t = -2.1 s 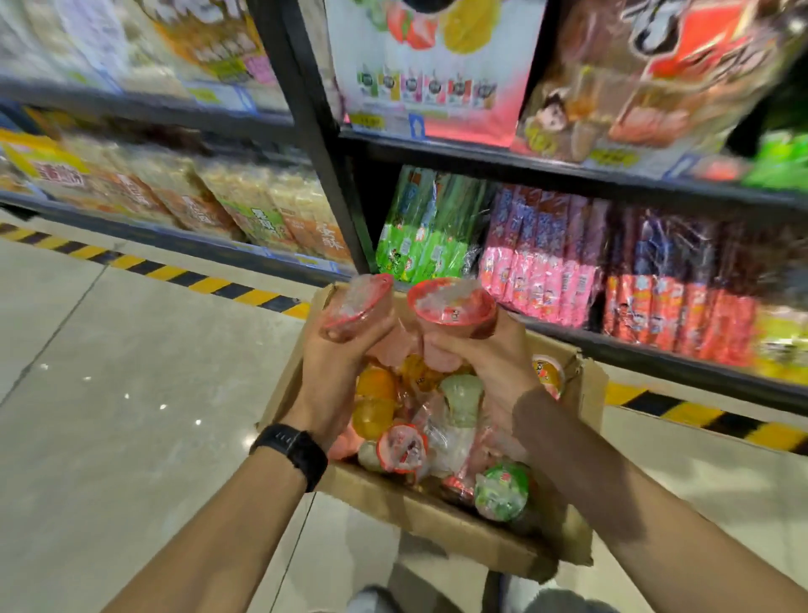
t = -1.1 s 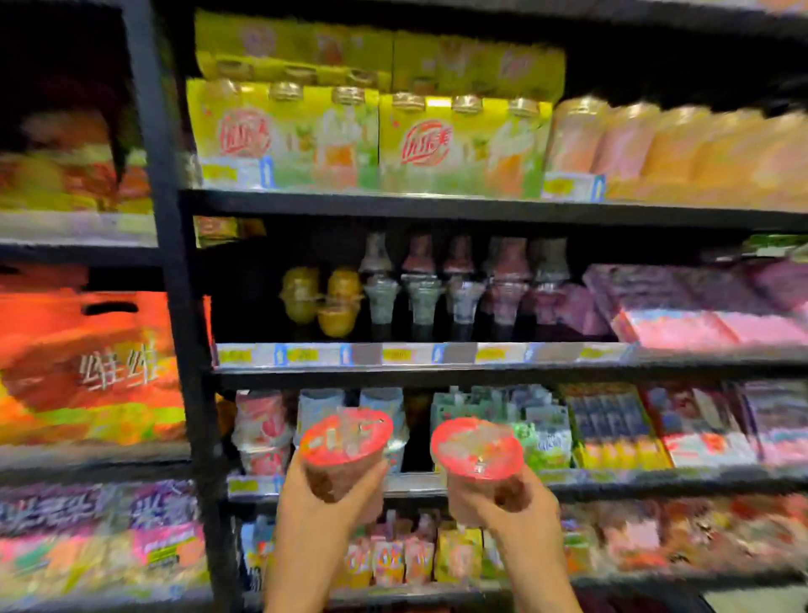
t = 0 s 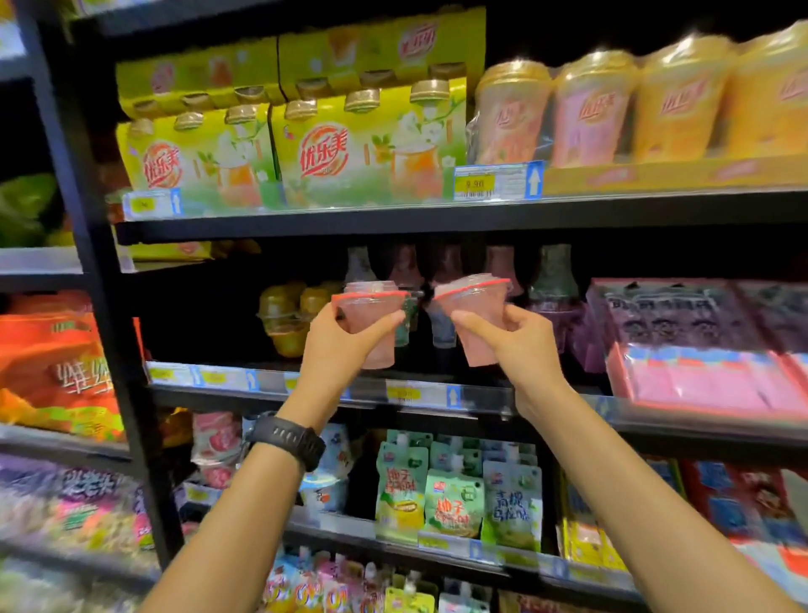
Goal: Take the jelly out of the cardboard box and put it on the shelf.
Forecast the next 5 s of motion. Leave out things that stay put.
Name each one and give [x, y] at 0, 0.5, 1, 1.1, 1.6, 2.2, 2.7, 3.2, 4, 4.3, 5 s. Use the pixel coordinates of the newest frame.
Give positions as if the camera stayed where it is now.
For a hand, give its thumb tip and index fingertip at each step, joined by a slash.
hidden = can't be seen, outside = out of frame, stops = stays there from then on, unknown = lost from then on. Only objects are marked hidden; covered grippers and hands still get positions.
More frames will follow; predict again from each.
pink jelly cup: [372, 322] [369, 290] [368, 271] [367, 270] [370, 271] [378, 270] [398, 273] stops
pink jelly cup: [476, 317] [450, 287] [449, 277] stops
left hand: [402, 315]/[375, 298] [375, 295]/[366, 292] [375, 272]/[362, 281] [376, 270]/[357, 286] [381, 273]/[356, 285] [386, 261]/[368, 266] [408, 267]/[389, 260] [413, 268]/[391, 272] [394, 338]/[388, 292] [391, 340]/[376, 307] [304, 397]/[278, 355]
right hand: [454, 313]/[467, 311] [448, 292]/[457, 290] [427, 260]/[454, 257] [426, 261]/[451, 253] [432, 267]/[452, 260] [437, 269]/[450, 250] [451, 285]/[466, 256] [445, 309]/[458, 280] [453, 350]/[457, 301] [455, 350]/[457, 303] [369, 390]/[372, 340]

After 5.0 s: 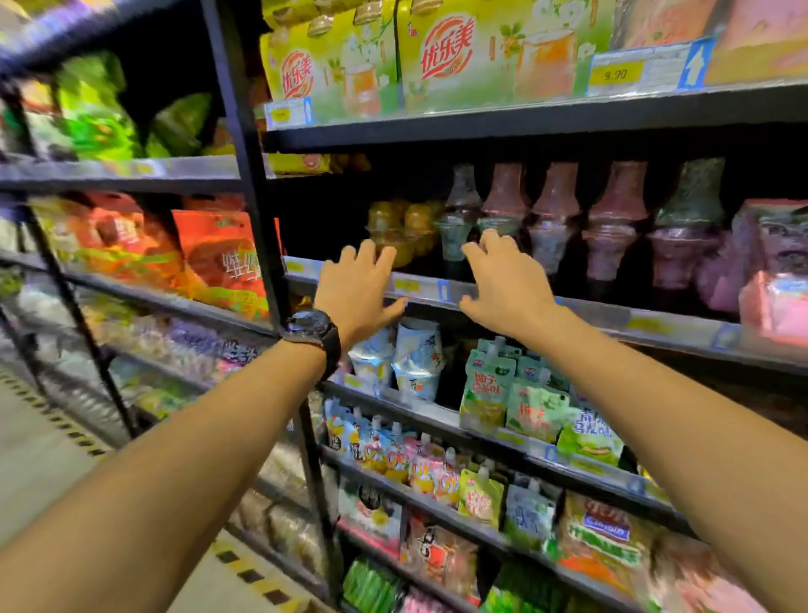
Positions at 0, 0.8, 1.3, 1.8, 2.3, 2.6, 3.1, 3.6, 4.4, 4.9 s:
left hand: [404, 294]/[384, 256] [228, 482]/[228, 434] [279, 598]/[280, 549] outside outside outside outside outside outside outside
right hand: [463, 295]/[470, 249] [297, 506]/[314, 450] outside/[365, 596] outside outside outside outside outside outside outside

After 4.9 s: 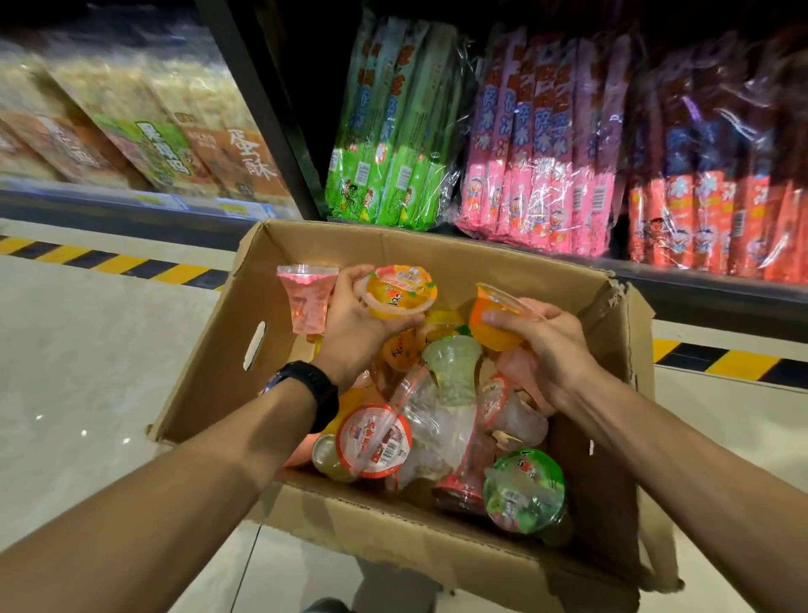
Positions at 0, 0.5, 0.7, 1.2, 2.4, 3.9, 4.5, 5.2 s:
orange jelly cup: [500, 319] outside hidden hidden hidden hidden hidden hidden
left hand: [421, 325]/[375, 272] outside unknown
right hand: [477, 323]/[500, 300] outside unknown

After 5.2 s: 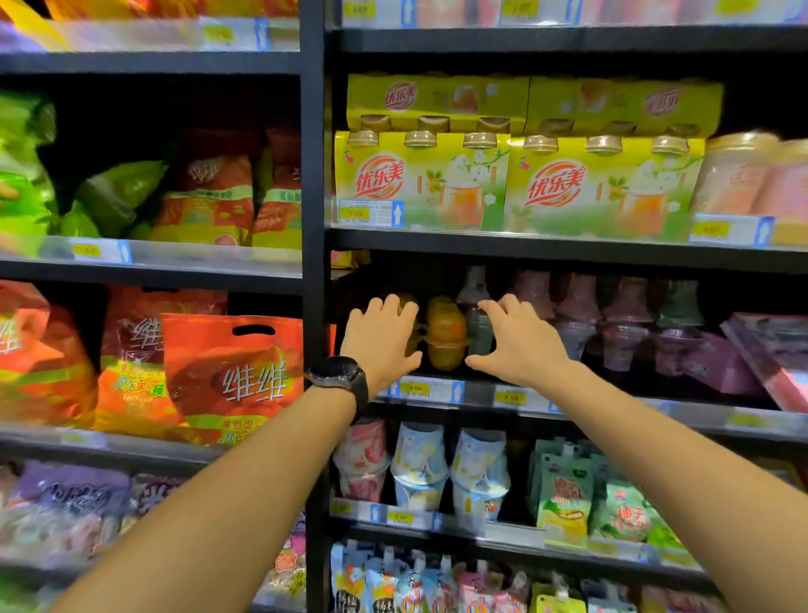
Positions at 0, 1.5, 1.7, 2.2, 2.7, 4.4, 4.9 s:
left hand: [422, 348]/[410, 306] outside outside outside outside outside outside
right hand: [465, 357]/[482, 303] outside outside outside outside outside outside

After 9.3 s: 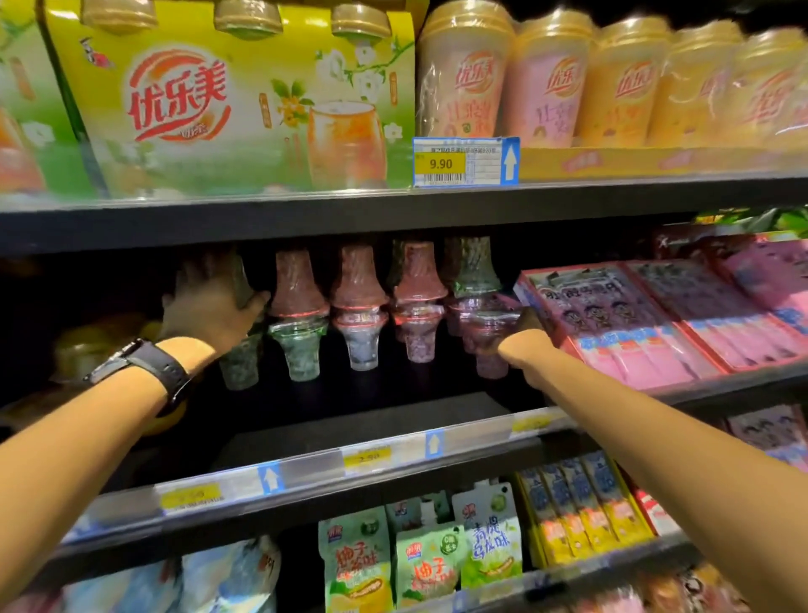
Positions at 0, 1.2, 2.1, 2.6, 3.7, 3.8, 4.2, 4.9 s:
left hand: [267, 289]/[229, 265] [285, 351]/[269, 291] [145, 409]/[107, 339] outside outside outside outside outside
right hand: [479, 345]/[518, 314] [504, 342]/[498, 315] [291, 399]/[314, 318] outside outside outside outside outside

